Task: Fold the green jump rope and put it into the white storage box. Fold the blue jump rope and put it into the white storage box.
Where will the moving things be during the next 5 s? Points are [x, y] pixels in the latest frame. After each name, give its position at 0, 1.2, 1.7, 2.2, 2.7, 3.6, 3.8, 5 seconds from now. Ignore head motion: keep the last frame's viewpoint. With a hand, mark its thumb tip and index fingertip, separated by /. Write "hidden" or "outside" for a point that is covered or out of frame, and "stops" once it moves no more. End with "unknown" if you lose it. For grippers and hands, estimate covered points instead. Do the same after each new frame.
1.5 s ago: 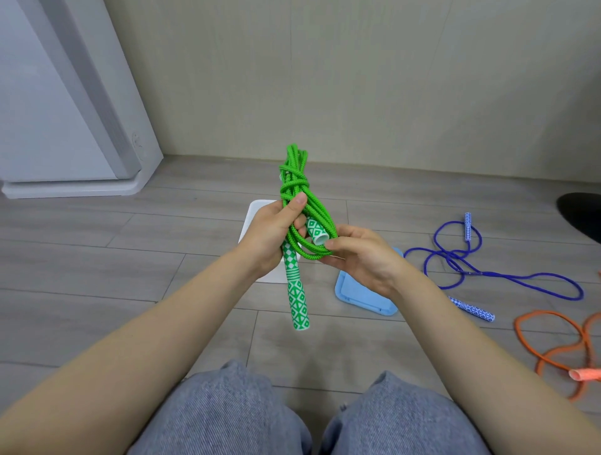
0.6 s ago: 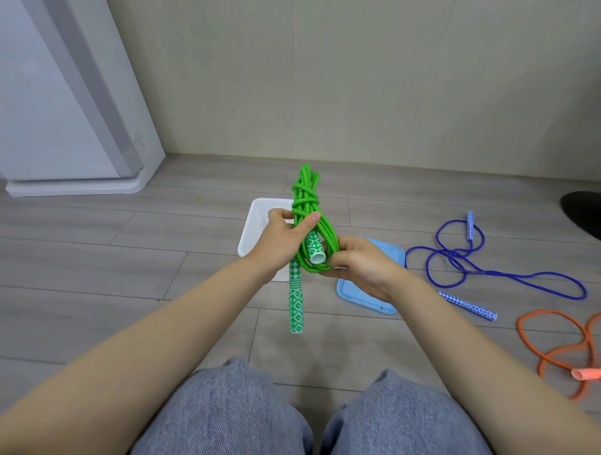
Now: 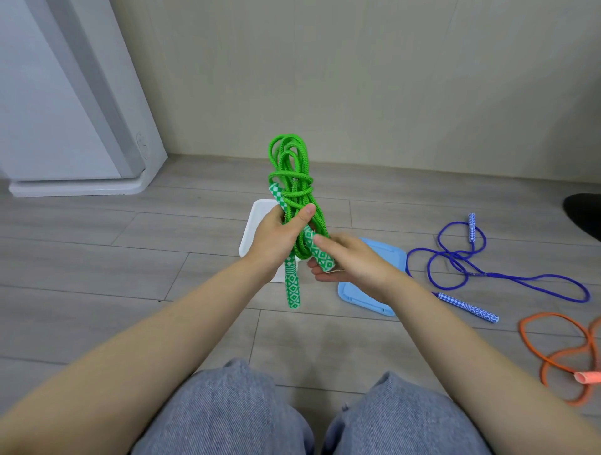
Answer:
green jump rope: [297, 200] [259, 236] [251, 247] [248, 242] [260, 228] [263, 239] [268, 248] [270, 235]
left hand: [313, 205]/[310, 210] [245, 201]/[249, 211] [223, 219]/[230, 233] [221, 212]/[228, 227] [242, 202]/[244, 212] [259, 213]/[260, 224] [270, 223]/[259, 224] [295, 230]/[297, 220]
right hand: [314, 238]/[310, 248] [321, 262]/[321, 266] [333, 253]/[362, 271] [348, 255]/[377, 274] [338, 250]/[344, 257] [285, 218]/[284, 233] [284, 239]/[286, 247] [320, 238]/[315, 227]

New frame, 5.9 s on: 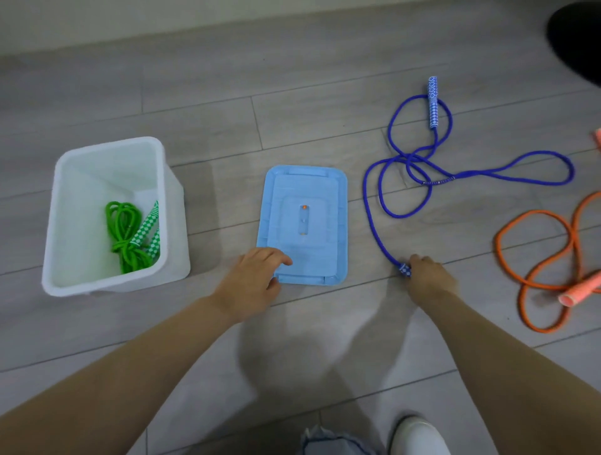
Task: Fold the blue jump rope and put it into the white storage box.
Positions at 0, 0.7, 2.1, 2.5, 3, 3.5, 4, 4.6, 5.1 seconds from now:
blue jump rope: [423, 171] [427, 191] [160, 82] [196, 189] [156, 230] [84, 260] [119, 307] [131, 228] [129, 250]
left hand: [271, 279]/[287, 265] [199, 253]/[226, 257] unknown
right hand: [414, 272]/[415, 265] [259, 275]/[249, 249] unknown

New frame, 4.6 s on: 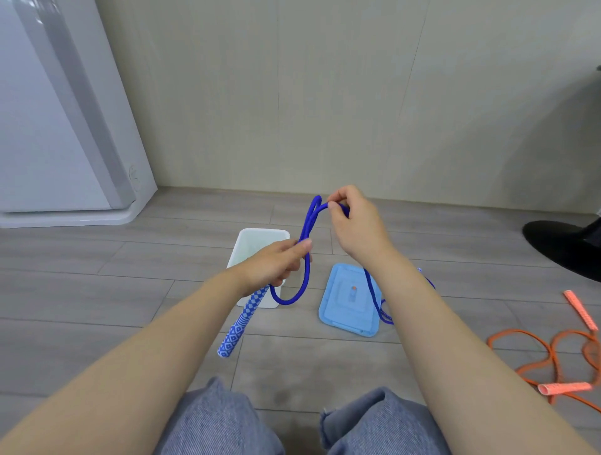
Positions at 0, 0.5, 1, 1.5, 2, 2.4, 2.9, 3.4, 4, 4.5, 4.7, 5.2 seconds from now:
blue jump rope: [306, 242] [298, 252] [236, 229] [289, 227] [286, 235] [249, 232] [242, 230] [288, 255] [286, 261] [277, 242] [264, 231] [282, 241]
left hand: [310, 238]/[308, 261] [305, 258]/[300, 275] [234, 229]/[240, 242] [287, 218]/[294, 245] [302, 237]/[303, 242] [247, 218]/[255, 226] [247, 224]/[250, 230] [294, 226]/[298, 265] [303, 250]/[285, 274] [287, 233]/[282, 253] [270, 222]/[268, 242] [298, 237]/[304, 250]
right hand: [334, 201]/[330, 202] [338, 212]/[349, 217] [344, 235]/[334, 237] [297, 230]/[298, 227] [291, 262]/[286, 257] [304, 274]/[317, 288] [340, 226]/[348, 243] [308, 228]/[305, 235] [314, 236]/[340, 237] [333, 222]/[358, 243] [318, 236]/[313, 251] [316, 212]/[312, 219]

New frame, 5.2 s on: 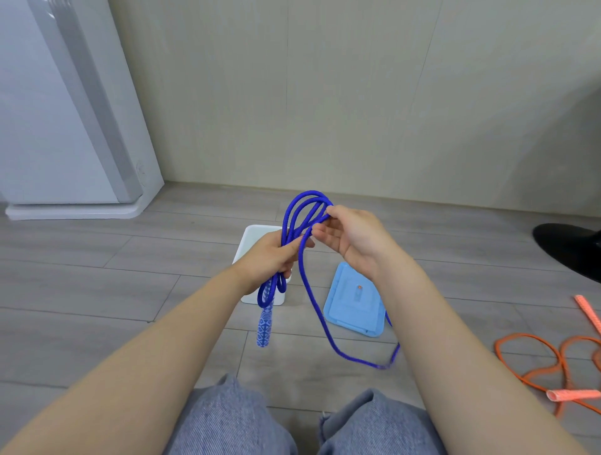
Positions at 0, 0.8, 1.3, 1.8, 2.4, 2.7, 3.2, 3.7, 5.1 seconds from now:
blue jump rope: [290, 239] [283, 238] [258, 217] [272, 236] [290, 252] [249, 227] [272, 232] [279, 234] [291, 245]
left hand: [307, 235]/[313, 248] [300, 228]/[290, 253] [267, 196]/[266, 215] [291, 228]/[287, 245] [312, 256]/[303, 269] [263, 219]/[259, 232] [290, 224]/[294, 238] [300, 229]/[297, 247] [310, 242]/[314, 252]
right hand: [326, 210]/[322, 217] [329, 221]/[323, 228] [323, 324]/[315, 328] [324, 236]/[323, 250] [310, 241]/[328, 252] [344, 237]/[345, 257] [316, 237]/[311, 237] [297, 256]/[298, 269] [311, 243]/[310, 253]

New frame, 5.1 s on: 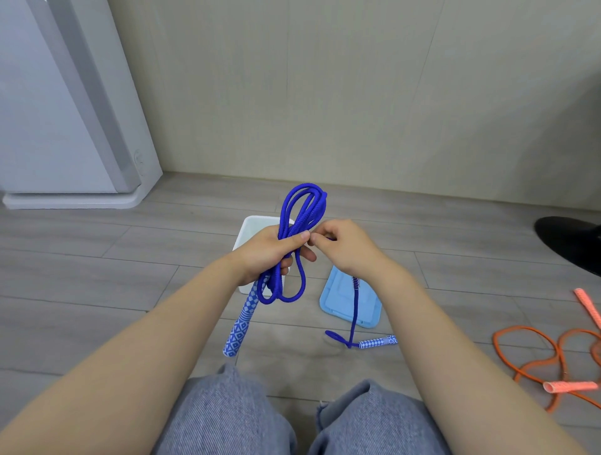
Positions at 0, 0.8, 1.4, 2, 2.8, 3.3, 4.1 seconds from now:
blue jump rope: [289, 235] [288, 238] [273, 210] [278, 222] [218, 216] [267, 218] [290, 243]
left hand: [309, 232]/[312, 242] [306, 240]/[297, 260] [291, 202]/[285, 220] [296, 214]/[301, 226] [224, 204]/[221, 212] [287, 211]/[298, 223] [306, 257]/[303, 253]
right hand: [309, 233]/[308, 243] [334, 256]/[323, 244] [344, 276]/[342, 281] [306, 245]/[299, 247] [339, 289]/[341, 299] [331, 229]/[316, 240] [323, 241]/[349, 257]

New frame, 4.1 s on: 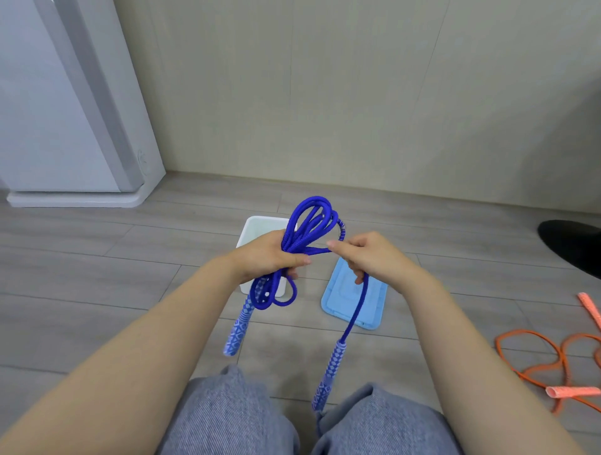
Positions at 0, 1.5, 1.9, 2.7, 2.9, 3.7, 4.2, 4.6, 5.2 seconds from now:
blue jump rope: [293, 244] [314, 247] [285, 226] [287, 230] [288, 232] [310, 229] [310, 232] [310, 231] [313, 235]
left hand: [309, 259]/[305, 255] [312, 264]/[312, 258] [293, 239]/[291, 239] [287, 245]/[289, 238] [288, 246]/[293, 238] [313, 260]/[315, 228] [309, 254]/[315, 229] [302, 254]/[315, 234] [312, 240]/[314, 246]
right hand: [326, 243]/[352, 258] [321, 234]/[325, 235] [302, 240]/[297, 255] [291, 268]/[297, 257] [302, 271]/[305, 265] [309, 270]/[305, 263] [308, 268]/[309, 264] [312, 260]/[311, 255] [311, 272]/[305, 268]

